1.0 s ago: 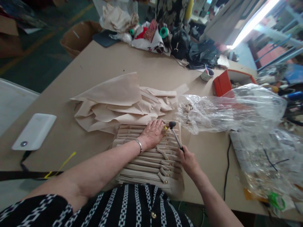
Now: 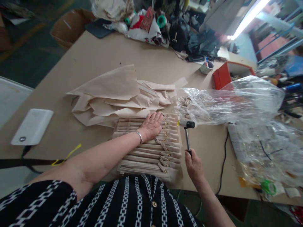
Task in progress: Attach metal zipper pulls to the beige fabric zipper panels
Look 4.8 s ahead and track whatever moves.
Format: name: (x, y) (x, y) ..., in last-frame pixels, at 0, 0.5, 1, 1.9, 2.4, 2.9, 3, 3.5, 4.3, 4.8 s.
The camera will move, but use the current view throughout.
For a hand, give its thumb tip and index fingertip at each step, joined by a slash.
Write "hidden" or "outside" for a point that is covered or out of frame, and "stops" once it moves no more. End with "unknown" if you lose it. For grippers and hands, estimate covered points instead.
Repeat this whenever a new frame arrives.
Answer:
small mallet with black handle: (188, 144) (184, 150) (179, 144) (186, 136) (184, 147) (180, 151) (184, 151) (187, 162) (190, 166) (190, 178)
large stack of beige zipper panels: (150, 151) (150, 151) (147, 145) (149, 148) stops
left hand: (161, 127)/(162, 116) (167, 128)/(166, 117) (169, 134)/(165, 122) (162, 135)/(162, 123) (161, 134)/(162, 123) (161, 134)/(162, 123) (161, 134)/(162, 122) (164, 155)/(165, 142) unknown
right hand: (187, 152)/(185, 153) (183, 158)/(181, 156) (179, 150)/(177, 149) (187, 141)/(185, 142) (183, 151)/(182, 153) (182, 155)/(183, 157) (185, 156)/(186, 159) (188, 166)/(187, 168) (189, 170)/(189, 171) (189, 181)/(188, 181)

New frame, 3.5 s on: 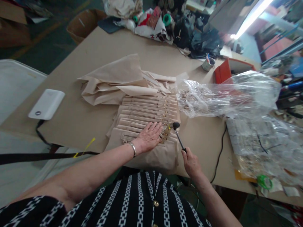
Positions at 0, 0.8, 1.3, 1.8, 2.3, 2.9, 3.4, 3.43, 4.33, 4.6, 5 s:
small mallet with black handle: (182, 145) (184, 148) (183, 158) (181, 160) (182, 156) (178, 160) (193, 153) (194, 152) (199, 157) stops
large stack of beige zipper panels: (147, 130) (147, 130) (147, 130) (147, 130) (147, 130) (147, 130) (147, 130) (147, 130) (146, 134) (146, 134) (143, 136)
right hand: (183, 152)/(182, 154) (184, 155)/(184, 157) (183, 165)/(182, 166) (184, 169)/(183, 168) (183, 163)/(185, 167) (180, 168)/(181, 171) (194, 162)/(194, 159) (196, 162)/(196, 158) (170, 129)/(166, 126) (159, 101)/(161, 94) (156, 107)/(161, 103)

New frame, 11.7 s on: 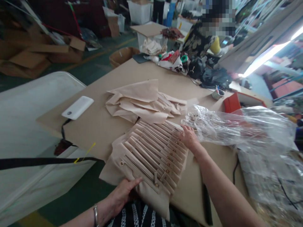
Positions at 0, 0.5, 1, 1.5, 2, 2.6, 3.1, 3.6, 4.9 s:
large stack of beige zipper panels: (149, 160) (150, 134) (153, 94) (119, 60) (123, 75) stops
small bunch of beige zipper panels: hidden hidden hidden hidden (146, 92) (153, 115) (164, 166) (163, 162) (154, 124)

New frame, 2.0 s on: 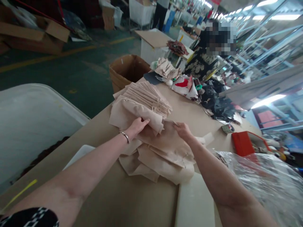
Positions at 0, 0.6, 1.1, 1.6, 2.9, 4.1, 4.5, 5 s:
small bunch of beige zipper panels: (170, 134) (210, 202) outside outside outside (191, 218) (189, 214) (189, 219)
left hand: (149, 120)/(145, 123) (221, 223)/(216, 201) outside outside (244, 224)/outside (205, 197)/(199, 194) (202, 191)/(196, 183) (197, 189)/(195, 186)
right hand: (174, 126)/(174, 130) (250, 224)/(250, 219) outside outside (238, 192)/(234, 189) (222, 207)/(219, 207) (217, 197)/(214, 189) (212, 191)/(210, 181)

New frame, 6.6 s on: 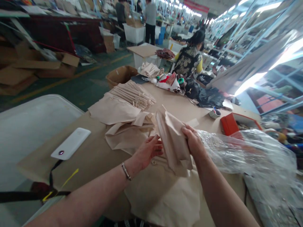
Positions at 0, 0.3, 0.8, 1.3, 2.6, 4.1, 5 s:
folded bunch of beige zipper panels: (173, 140) (171, 166) (156, 150) outside (168, 185) (167, 194) (166, 193)
left hand: (160, 136)/(161, 140) (161, 145)/(163, 144) (175, 166)/(175, 165) (155, 214)/(164, 196) (164, 164)/(160, 163) (178, 167)/(182, 164) (168, 170)/(163, 170)
right hand: (181, 129)/(175, 128) (181, 136)/(174, 135) (175, 177)/(169, 156) (189, 222)/(172, 181) (188, 172)/(188, 178) (218, 134)/(214, 136) (188, 180)/(187, 181)

